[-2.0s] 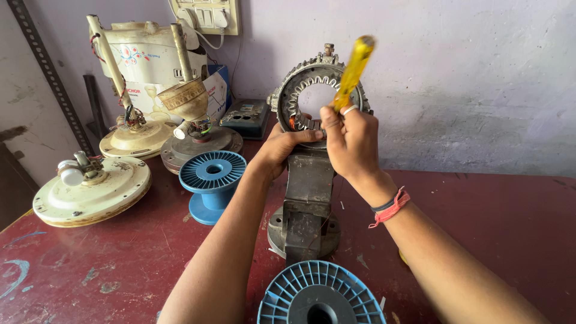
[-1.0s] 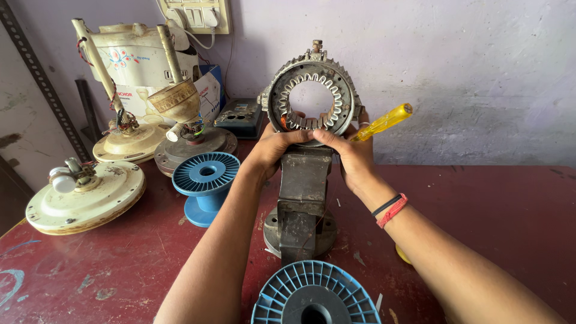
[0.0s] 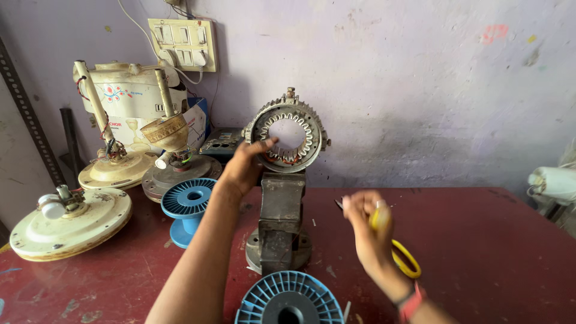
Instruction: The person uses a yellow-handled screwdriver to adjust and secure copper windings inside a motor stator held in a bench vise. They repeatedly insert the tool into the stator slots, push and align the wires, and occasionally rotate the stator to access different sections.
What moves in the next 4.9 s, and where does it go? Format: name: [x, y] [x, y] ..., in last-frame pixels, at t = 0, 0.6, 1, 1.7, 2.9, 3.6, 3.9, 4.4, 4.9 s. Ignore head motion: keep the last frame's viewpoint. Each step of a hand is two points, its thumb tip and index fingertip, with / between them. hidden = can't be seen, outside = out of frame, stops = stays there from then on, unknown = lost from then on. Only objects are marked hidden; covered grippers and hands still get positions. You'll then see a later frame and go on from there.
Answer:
yellow-handled screwdriver: [379, 217] [339, 237] [340, 237] [369, 245] [341, 132] [327, 137] [326, 138] [331, 135] [320, 144]
left hand: [272, 142]/[269, 134] [306, 220]/[260, 198] [298, 215]/[258, 188] [295, 195]/[274, 167] [271, 157]/[282, 171] stops
right hand: [346, 202]/[350, 202] [332, 224]/[342, 232] [332, 227]/[340, 234] [348, 220]/[344, 230] [303, 143]/[302, 143] [299, 150]/[298, 149] [297, 150]/[298, 149] [301, 143]/[303, 148] [290, 148]/[297, 151]

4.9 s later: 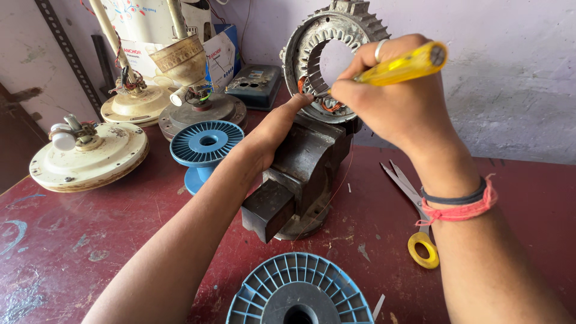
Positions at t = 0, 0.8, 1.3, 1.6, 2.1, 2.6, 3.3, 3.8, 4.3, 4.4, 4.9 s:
yellow-handled screwdriver: [387, 75] [381, 67] [338, 128] [318, 175] [387, 168] [331, 181] [284, 171] [266, 178] [269, 170] stops
left hand: [308, 94]/[322, 117] [310, 96]/[322, 119] [305, 98]/[318, 117] [303, 98]/[316, 114] [307, 96]/[319, 113] [306, 101]/[318, 107] [305, 102]/[318, 106] [310, 119]/[318, 110] [306, 121]/[316, 104] [305, 114]/[317, 104] [299, 121]/[310, 104]
right hand: [339, 79]/[349, 84] [341, 72]/[341, 86] [301, 121]/[302, 139] [275, 151]/[292, 169] [357, 114]/[368, 153] [314, 135]/[324, 149] [277, 154]/[293, 145] [258, 127]/[272, 138] [242, 136]/[273, 150] [243, 139]/[273, 152] [256, 146]/[269, 152]

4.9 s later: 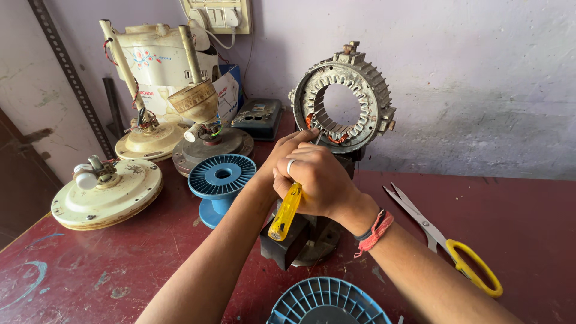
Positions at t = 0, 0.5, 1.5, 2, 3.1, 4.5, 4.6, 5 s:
yellow-handled screwdriver: [292, 198] [289, 194] [300, 202] [306, 201] [292, 189] [292, 195] [292, 192] [296, 205]
left hand: [307, 147]/[316, 131] [311, 142]/[319, 131] [314, 121]/[302, 127] [312, 120]/[300, 131] [317, 139]/[320, 139] [312, 127]/[312, 137] [313, 126]/[311, 135] [315, 122]/[297, 121]
right hand: [277, 176]/[290, 180] [275, 171]/[296, 179] [276, 182]/[301, 187] [281, 178]/[305, 184] [279, 175]/[294, 178] [281, 179]/[297, 179] [281, 177]/[298, 178] [274, 181]/[296, 186]

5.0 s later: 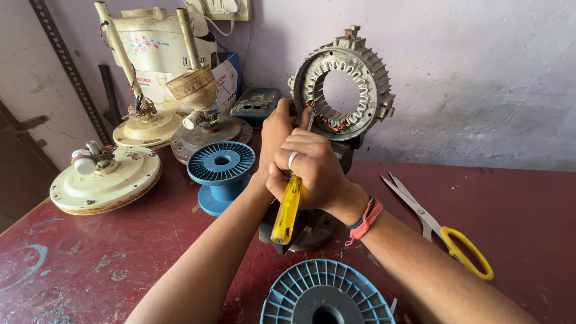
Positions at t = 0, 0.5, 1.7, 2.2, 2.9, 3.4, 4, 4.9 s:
yellow-handled screwdriver: [293, 191] [273, 182] [282, 158] [270, 164] [266, 166] [279, 166] [275, 161] [284, 158]
left hand: [313, 110]/[295, 110] [303, 129]/[300, 116] [291, 137]/[297, 138] [267, 136]/[273, 144] [268, 137]/[278, 139] [278, 137]/[288, 140] [276, 135]/[286, 134] [292, 139]/[292, 137]
right hand: [272, 167]/[294, 173] [254, 156]/[274, 160] [268, 135]/[287, 140] [260, 143]/[281, 150] [257, 146]/[275, 150] [263, 142]/[285, 148] [264, 142]/[285, 147] [268, 134]/[290, 142]

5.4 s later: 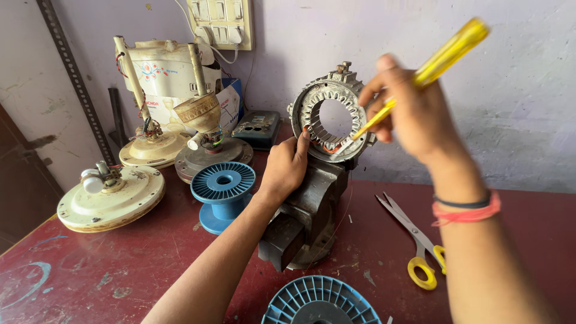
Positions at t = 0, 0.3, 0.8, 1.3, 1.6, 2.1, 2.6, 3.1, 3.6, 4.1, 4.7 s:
yellow-handled screwdriver: [414, 85] [421, 92] [403, 69] [383, 100] [375, 103] [370, 105] [368, 104] [388, 76] [370, 85] [349, 90] [408, 78]
left hand: [306, 131]/[303, 154] [313, 135]/[303, 160] [308, 136]/[302, 163] [310, 134]/[303, 163] [309, 135]/[304, 164] [308, 134]/[304, 162] [310, 135]/[303, 164] [323, 145]/[315, 159] [327, 145]/[332, 159] [327, 144]/[332, 158] [326, 144]/[322, 153]
right hand: [388, 65]/[368, 107] [376, 99]/[372, 103] [373, 85]/[360, 90] [353, 116]/[354, 112] [346, 117]/[349, 117] [342, 116]/[347, 118] [339, 117]/[344, 119] [354, 99]/[363, 96] [340, 103]/[352, 99] [326, 109]/[344, 112] [361, 102]/[361, 94]

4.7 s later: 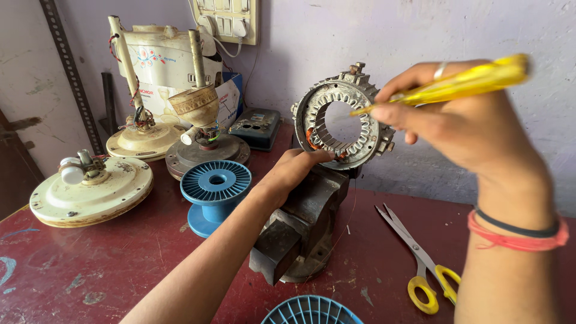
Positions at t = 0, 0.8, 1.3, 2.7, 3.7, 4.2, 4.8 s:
yellow-handled screwdriver: [432, 92] [407, 66] [369, 78] [362, 78] [355, 84] [347, 85] [360, 108]
left hand: [330, 152]/[323, 160] [340, 166]/[337, 156] [337, 166]/[341, 157] [339, 166]/[340, 157] [337, 173]/[343, 166] [332, 169]/[339, 159] [319, 153]/[316, 157]
right hand: [377, 112]/[378, 104] [376, 91]/[370, 90] [352, 113]/[357, 110] [350, 110]/[352, 112] [339, 112]/[350, 99] [332, 115]/[345, 104] [336, 127]/[343, 123]

